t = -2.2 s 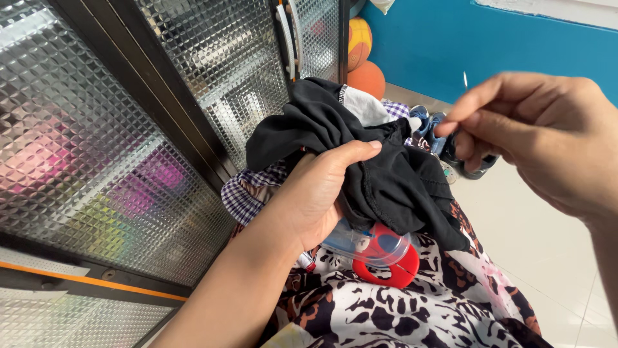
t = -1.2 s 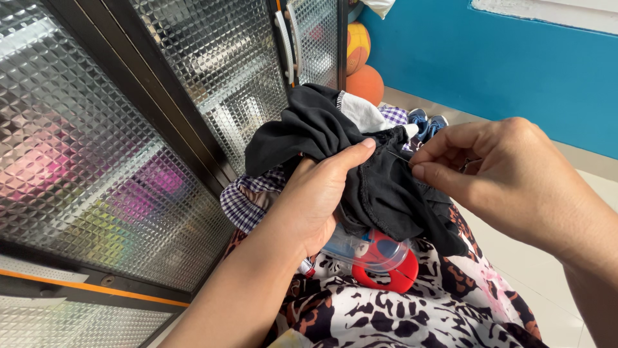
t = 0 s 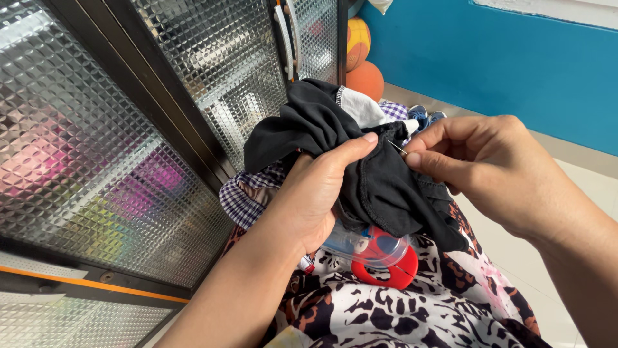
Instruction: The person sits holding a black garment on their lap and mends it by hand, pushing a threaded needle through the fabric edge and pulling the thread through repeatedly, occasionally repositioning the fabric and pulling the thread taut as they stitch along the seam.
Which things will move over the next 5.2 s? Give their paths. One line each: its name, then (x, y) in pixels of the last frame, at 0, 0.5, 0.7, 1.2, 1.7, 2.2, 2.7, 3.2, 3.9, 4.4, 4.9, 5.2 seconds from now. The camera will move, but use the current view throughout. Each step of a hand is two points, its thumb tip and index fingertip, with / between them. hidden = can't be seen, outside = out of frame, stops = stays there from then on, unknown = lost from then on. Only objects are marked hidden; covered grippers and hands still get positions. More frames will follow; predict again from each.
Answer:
threaded sewing needle: (397, 148) (398, 149) (394, 147) (395, 148) (397, 140) (395, 145) (395, 145) (394, 144) (389, 146) (391, 143) (387, 141) (388, 135)
left hand: (369, 138)/(379, 138) (373, 143)/(384, 144) (373, 145)/(383, 141) (370, 139)/(377, 140) (359, 126)/(376, 128) (375, 140)/(379, 132) (375, 140)/(382, 139) (367, 131)/(380, 132) (367, 133)/(371, 124) (370, 136)/(375, 129) (372, 140)/(377, 137) (377, 143)/(384, 139)
right hand: (415, 158)/(408, 160) (412, 157)/(406, 162) (407, 155)/(401, 159) (406, 153)/(398, 158) (412, 151)/(405, 155) (407, 155)/(400, 159) (406, 152)/(396, 153) (405, 150)/(397, 151) (403, 155)/(398, 154) (404, 153)/(397, 152) (398, 148)/(390, 147) (397, 145)/(390, 143)

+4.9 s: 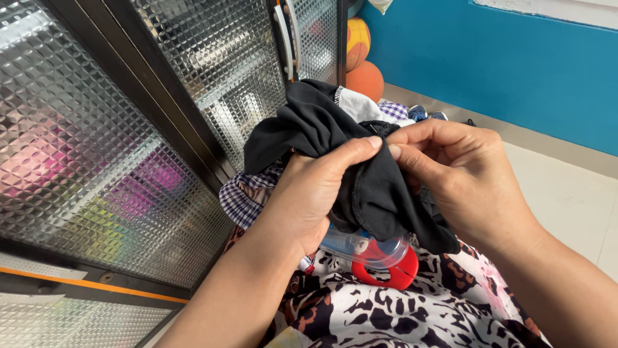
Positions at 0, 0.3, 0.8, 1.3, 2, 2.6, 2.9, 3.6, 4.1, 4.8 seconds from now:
black garment: (363, 174) (363, 180) (349, 147) (328, 127) (336, 162) (364, 183) (357, 182) (355, 181) (354, 182) (346, 176)
threaded sewing needle: (386, 141) (387, 136) (388, 126) (424, 53) (415, 105) (412, 106) (408, 107) (421, 99) (424, 101) hidden
left hand: (371, 141)/(376, 137) (376, 143)/(383, 140) (374, 166)/(378, 145) (329, 70)/(345, 43) (282, 92)/(260, 83) (361, 147)/(357, 143) (347, 125)/(350, 119) (362, 134)/(361, 120) (363, 138)/(359, 128) (343, 132)/(344, 129)
right hand: (397, 148)/(389, 148) (396, 146)/(389, 143) (389, 143)/(385, 115) (412, 89)/(409, 69) (405, 124)/(404, 117) (403, 127)/(403, 119) (410, 110)/(399, 122) (420, 101)/(412, 109) (434, 91)/(425, 102) (532, 79)/(516, 76)

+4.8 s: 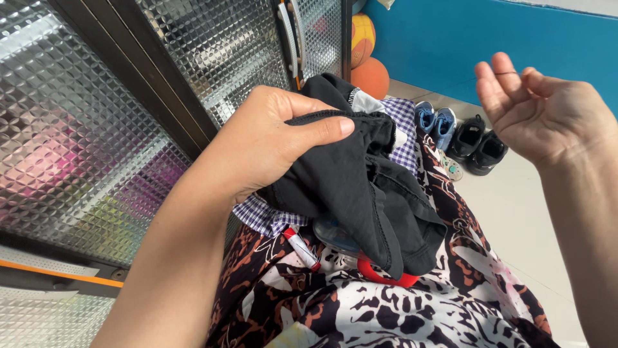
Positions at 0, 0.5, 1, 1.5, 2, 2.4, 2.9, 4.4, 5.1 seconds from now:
black garment: (350, 174) (346, 180) (342, 186) (349, 184) (351, 181) (354, 180) (356, 180) (361, 185) (360, 186)
threaded sewing needle: hidden hidden hidden hidden hidden (423, 70) (394, 103) (393, 127) (390, 139)
left hand: (346, 130)/(347, 127) (357, 139)/(358, 133) (357, 149)/(361, 144) (362, 140)/(360, 134) (363, 134)/(361, 123) (367, 131)/(368, 115) (372, 133)/(373, 113) (371, 153)/(364, 138) (371, 158)/(356, 145)
right hand: (541, 74)/(524, 71) (583, 69)/(572, 68) (612, 70)/(601, 71) (476, 62)/(468, 66) (412, 80)/(405, 90) (421, 75)/(413, 90) (409, 88)/(402, 98) (414, 123)/(410, 125) (412, 131)/(405, 137)

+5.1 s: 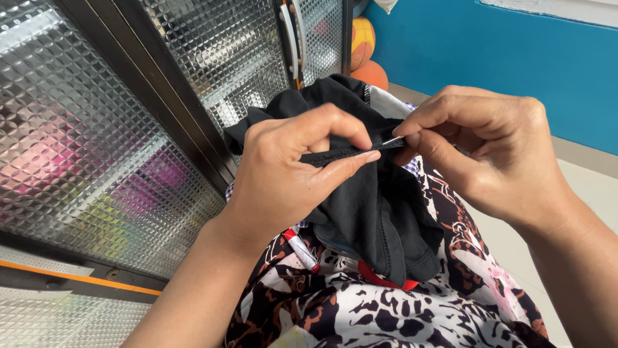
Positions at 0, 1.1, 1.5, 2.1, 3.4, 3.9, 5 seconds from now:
threaded sewing needle: (392, 140) (386, 140) (384, 145) (382, 147) stops
left hand: (373, 160)/(358, 146) (370, 165)/(362, 153) (373, 169)/(362, 155) (372, 171)/(364, 157) (369, 165)/(357, 151) (366, 167)/(345, 149) (369, 167)/(359, 153)
right hand: (414, 133)/(406, 138) (411, 135)/(402, 136) (408, 140)/(398, 142) (404, 144)/(396, 142) (399, 149)/(390, 150) (401, 150)/(392, 152) (405, 150)/(397, 152)

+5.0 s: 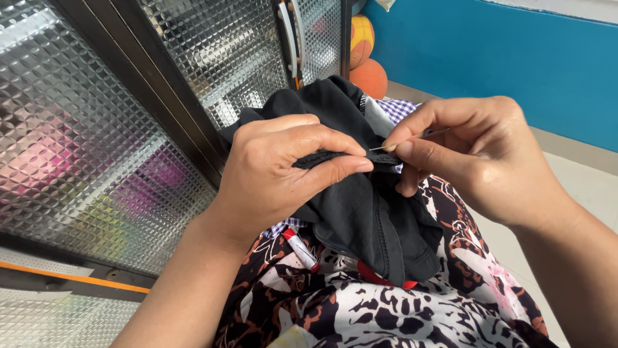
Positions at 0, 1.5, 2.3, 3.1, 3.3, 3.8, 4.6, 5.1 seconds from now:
threaded sewing needle: (378, 149) (398, 140) (403, 142) (402, 139) (400, 143) (399, 153) (399, 144) (400, 144)
left hand: (366, 165)/(357, 151) (375, 160)/(369, 144) (371, 150)/(364, 137) (371, 142)/(366, 134) (370, 139)/(368, 137) (377, 140)/(374, 148) (369, 132)/(377, 148) (369, 130)/(379, 146)
right hand: (403, 147)/(395, 150) (433, 131)/(415, 131) (434, 133)/(416, 135) (430, 130)/(417, 131) (430, 135)/(413, 139) (422, 148)/(410, 147) (423, 142)/(409, 139) (423, 141)/(409, 138)

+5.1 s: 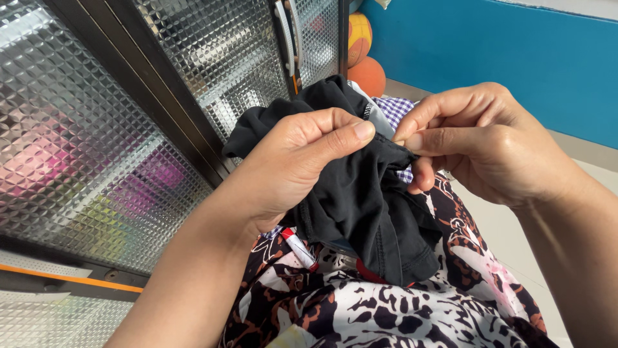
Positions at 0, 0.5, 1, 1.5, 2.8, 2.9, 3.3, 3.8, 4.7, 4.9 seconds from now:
threaded sewing needle: (397, 143) (397, 143) (388, 136) (388, 132) (393, 122) (393, 122) (391, 126) (386, 125) (388, 129) (386, 131)
left hand: (365, 129)/(375, 145) (367, 127)/(379, 143) (363, 119)/(381, 136) (358, 115)/(378, 134) (362, 107)/(374, 124) (361, 109)/(375, 124) (359, 109)/(376, 129) (364, 116)/(385, 136) (359, 111)/(373, 143) (361, 115)/(377, 141)
right hand: (419, 140)/(405, 137) (416, 139)/(404, 136) (417, 137)/(404, 135) (419, 134)/(405, 134) (415, 123)/(403, 123) (414, 123)/(403, 124) (414, 125)/(403, 126) (413, 127)/(397, 128) (410, 129)/(397, 129) (406, 130)/(393, 132)

